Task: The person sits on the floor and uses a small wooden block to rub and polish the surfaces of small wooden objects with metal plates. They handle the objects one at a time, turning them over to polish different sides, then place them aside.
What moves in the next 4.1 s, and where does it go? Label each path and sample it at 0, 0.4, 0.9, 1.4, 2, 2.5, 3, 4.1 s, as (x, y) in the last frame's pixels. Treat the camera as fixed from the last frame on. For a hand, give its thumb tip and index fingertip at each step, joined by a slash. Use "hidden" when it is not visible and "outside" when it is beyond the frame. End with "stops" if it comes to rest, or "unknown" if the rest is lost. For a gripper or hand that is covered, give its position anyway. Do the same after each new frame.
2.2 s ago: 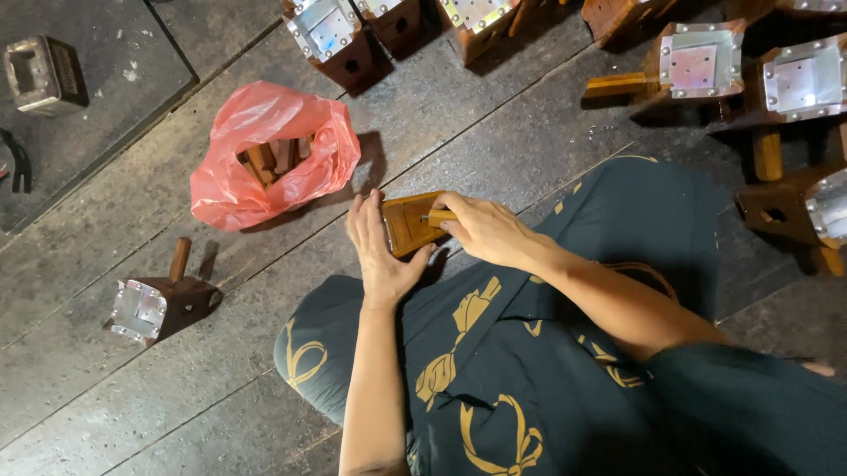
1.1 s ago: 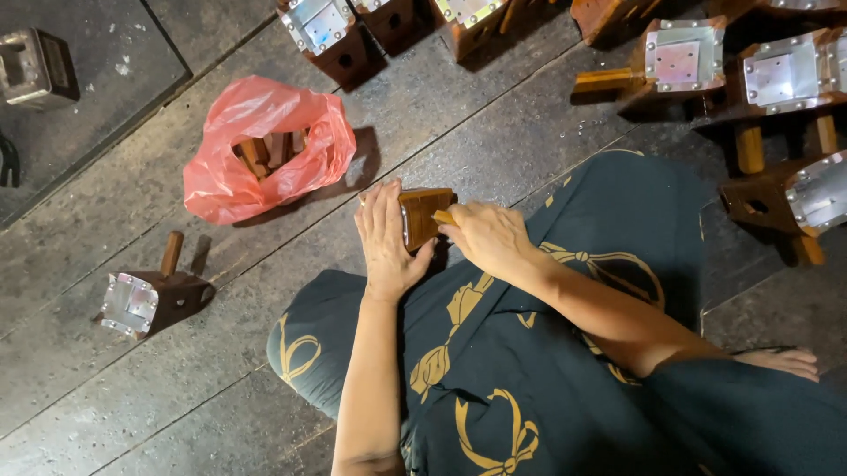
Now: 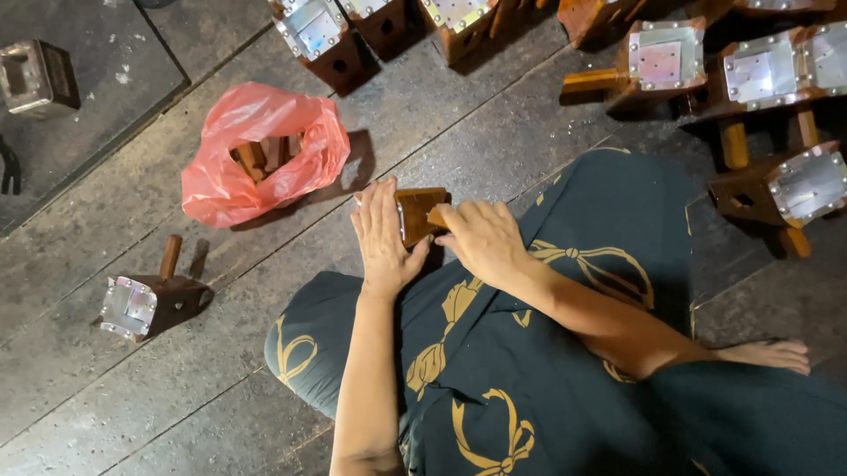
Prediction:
short wooden handle: (437, 218) (447, 216) (450, 219) (459, 227) (448, 219) (453, 224) (450, 222) (464, 234)
left hand: (430, 236)/(392, 181) (433, 238)/(408, 178) (435, 242)/(411, 184) (434, 242)/(410, 186) (436, 241)/(408, 185) (437, 241)/(413, 185) (435, 241)/(420, 186) (431, 243)/(425, 188)
right hand: (438, 237)/(440, 210) (449, 210)/(448, 215) (457, 202)/(463, 227) (448, 211)/(452, 240) (441, 216)/(454, 221) (447, 234)/(473, 232) (447, 225)/(466, 231) (454, 178)/(446, 190)

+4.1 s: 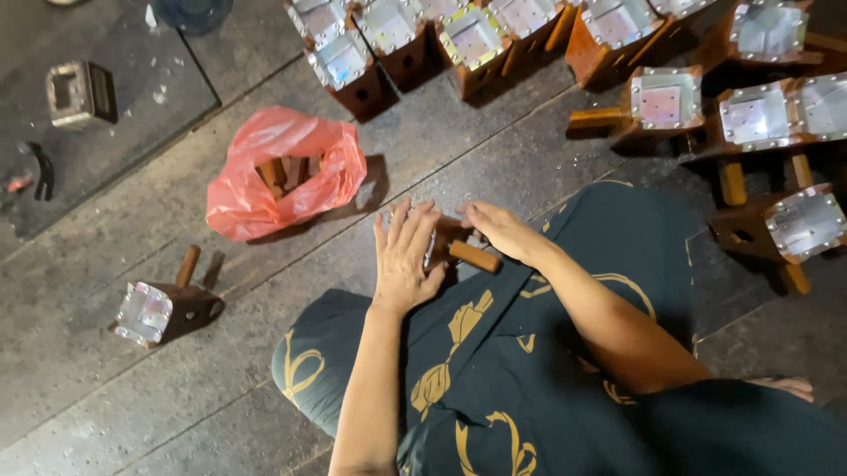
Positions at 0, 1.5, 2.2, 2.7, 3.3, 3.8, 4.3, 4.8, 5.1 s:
wooden incense burner with metal top: (445, 241) (483, 292) (481, 269) (470, 278) (468, 275) (473, 266) (477, 258) (469, 253) (470, 264)
short wooden handle: (474, 257) (475, 340) (475, 322) (464, 318) (454, 314) (468, 314) (472, 328) (459, 323) (466, 313)
left hand: (442, 264)/(439, 211) (495, 347)/(489, 347) (474, 321)/(479, 336) (491, 318)/(475, 280) (467, 312)/(454, 306) (485, 311)/(472, 324) (465, 303)/(508, 310) (462, 298)/(478, 297) (484, 310)/(484, 330)
right hand: (467, 203)/(457, 214) (511, 292)/(440, 249) (509, 264)/(433, 231) (479, 290)/(436, 229) (447, 278)/(435, 231) (474, 269)/(445, 229) (490, 263)/(461, 245) (476, 255)/(439, 215) (481, 267)/(443, 225)

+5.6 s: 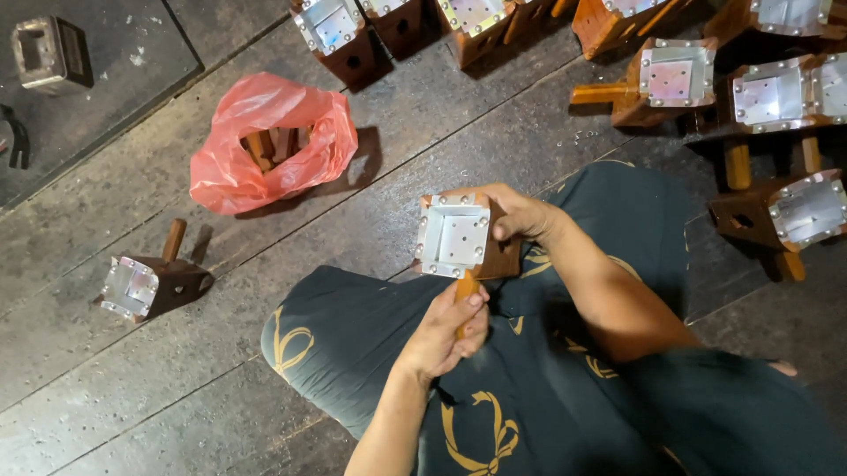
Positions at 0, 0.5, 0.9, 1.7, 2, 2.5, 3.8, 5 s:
wooden incense burner with metal top: (466, 238) (459, 238) (459, 216) (465, 221) (467, 217) (470, 226) (466, 227) (473, 230)
short wooden handle: (464, 295) (452, 301) (451, 261) (457, 271) (459, 269) (461, 276) (458, 280) (472, 281)
left hand: (477, 297)/(488, 295) (452, 287)/(472, 283) (447, 266)/(461, 261) (462, 275)/(465, 270) (450, 269)/(467, 266) (471, 276)/(463, 281) (475, 279)/(463, 284) (483, 281)/(474, 294)
right hand: (495, 240)/(434, 202) (472, 242)/(434, 195) (479, 219)/(448, 171) (481, 230)/(447, 177) (485, 223)/(444, 177) (492, 234)/(449, 179) (493, 236)/(447, 177) (513, 231)/(442, 188)

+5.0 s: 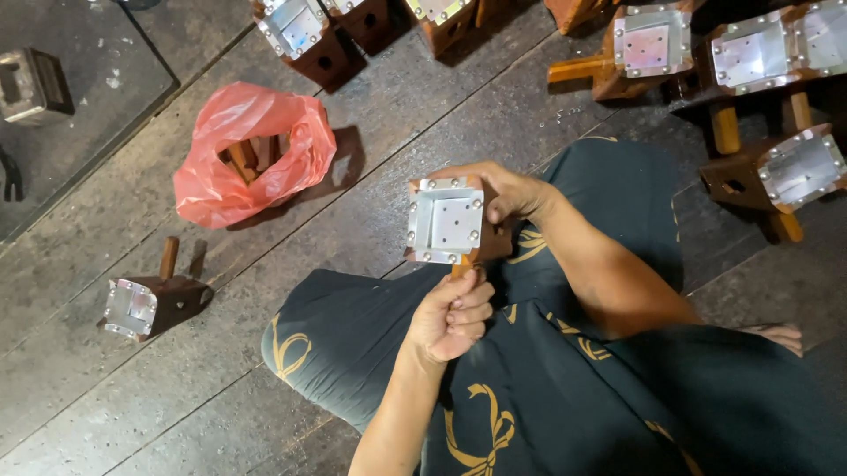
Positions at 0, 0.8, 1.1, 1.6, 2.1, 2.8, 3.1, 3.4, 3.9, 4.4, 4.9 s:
wooden incense burner with metal top: (457, 222) (461, 239) (455, 270) (443, 284) (461, 241) (475, 265) (465, 265) (419, 266) (371, 295) (354, 308) (445, 300)
short wooden handle: (462, 272) (468, 318) (472, 312) (479, 301) (487, 289) (495, 284) (521, 244) (479, 228) (431, 258) (445, 296) hidden
left hand: (472, 272)/(464, 286) (494, 297)/(482, 295) (526, 300)/(494, 324) (495, 318)/(478, 334) (407, 309)/(375, 238) (480, 265)/(420, 210) (437, 243)/(447, 216) (400, 242)/(386, 220) (363, 274)/(324, 254) (361, 340)/(302, 266) (480, 323)/(398, 256)
right hand: (494, 220)/(423, 182) (503, 240)/(427, 197) (495, 272)/(415, 207) (458, 307)/(412, 209) (464, 183)/(416, 205) (493, 257)/(478, 261) (594, 172)/(494, 206) (539, 199)/(546, 181) (541, 117)/(553, 128) (732, 241)/(685, 241) (516, 258)/(525, 274)

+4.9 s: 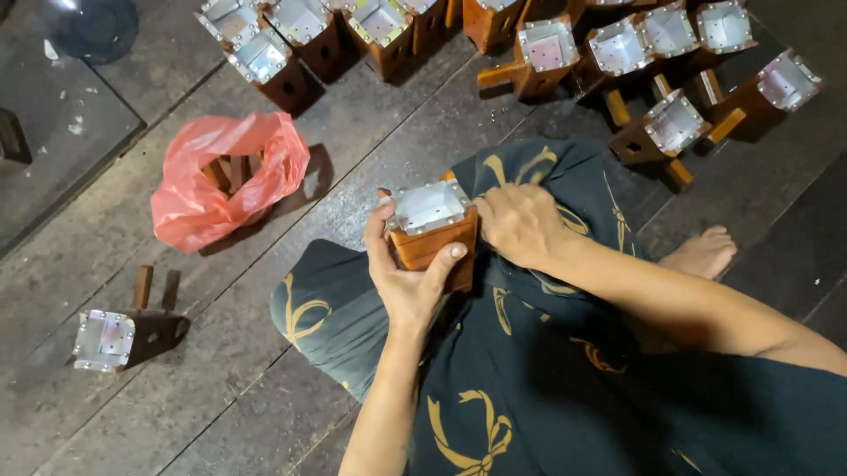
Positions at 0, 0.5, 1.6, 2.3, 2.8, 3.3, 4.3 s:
wooden incense burner with metal top: (434, 234) (405, 224) (451, 219) (446, 232) (318, 252) (343, 244) (325, 239)
short wooden handle: hidden hidden hidden hidden (407, 247) (406, 233) (397, 232)
left hand: (466, 246)/(388, 205) (427, 214)/(353, 185) (467, 277)/(439, 205) (484, 270)/(408, 192) (352, 306)/(250, 212) (375, 292)/(268, 201) (331, 262)/(260, 205)
right hand: (484, 205)/(494, 217) (463, 187)/(467, 192) (456, 217)/(471, 187) (467, 261)/(475, 229) (438, 243)/(409, 180) (418, 256)/(428, 237) (396, 251)/(389, 221)

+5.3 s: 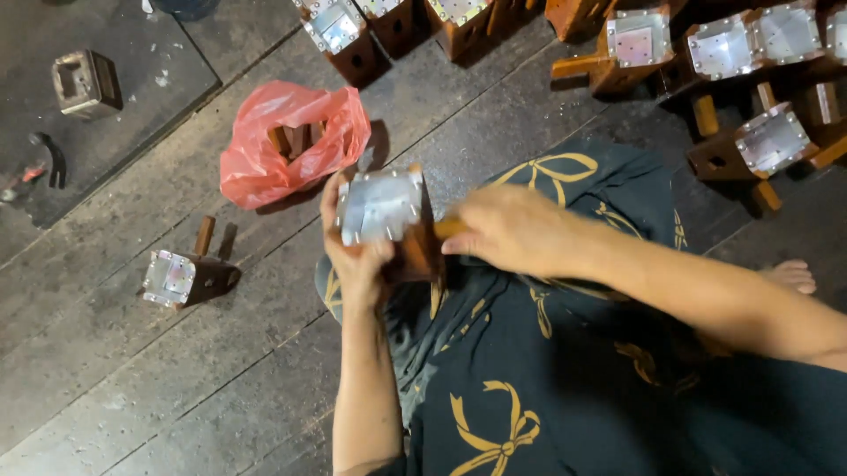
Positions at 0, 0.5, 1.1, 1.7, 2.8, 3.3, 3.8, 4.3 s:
wooden incense burner with metal top: (388, 222) (441, 227) (442, 146) (420, 140) (429, 153) (422, 138) (398, 113) (423, 103)
short wooden handle: (450, 227) hidden hidden (468, 121) hidden hidden (451, 129) (420, 156)
left hand: (395, 250)/(339, 176) (394, 185)/(440, 178) (396, 110)/(435, 116) (388, 119)/(397, 110) (398, 114)/(436, 112) (379, 103)/(419, 102) (374, 130)/(389, 79) (386, 109)/(405, 102)
right hand: (440, 250)/(457, 227) (423, 212)/(414, 226) (441, 65)/(439, 82) (477, 19)/(439, 54) (379, 101)/(395, 124) (402, 52)/(404, 88) (436, 52)/(403, 65) (427, 83)/(431, 54)

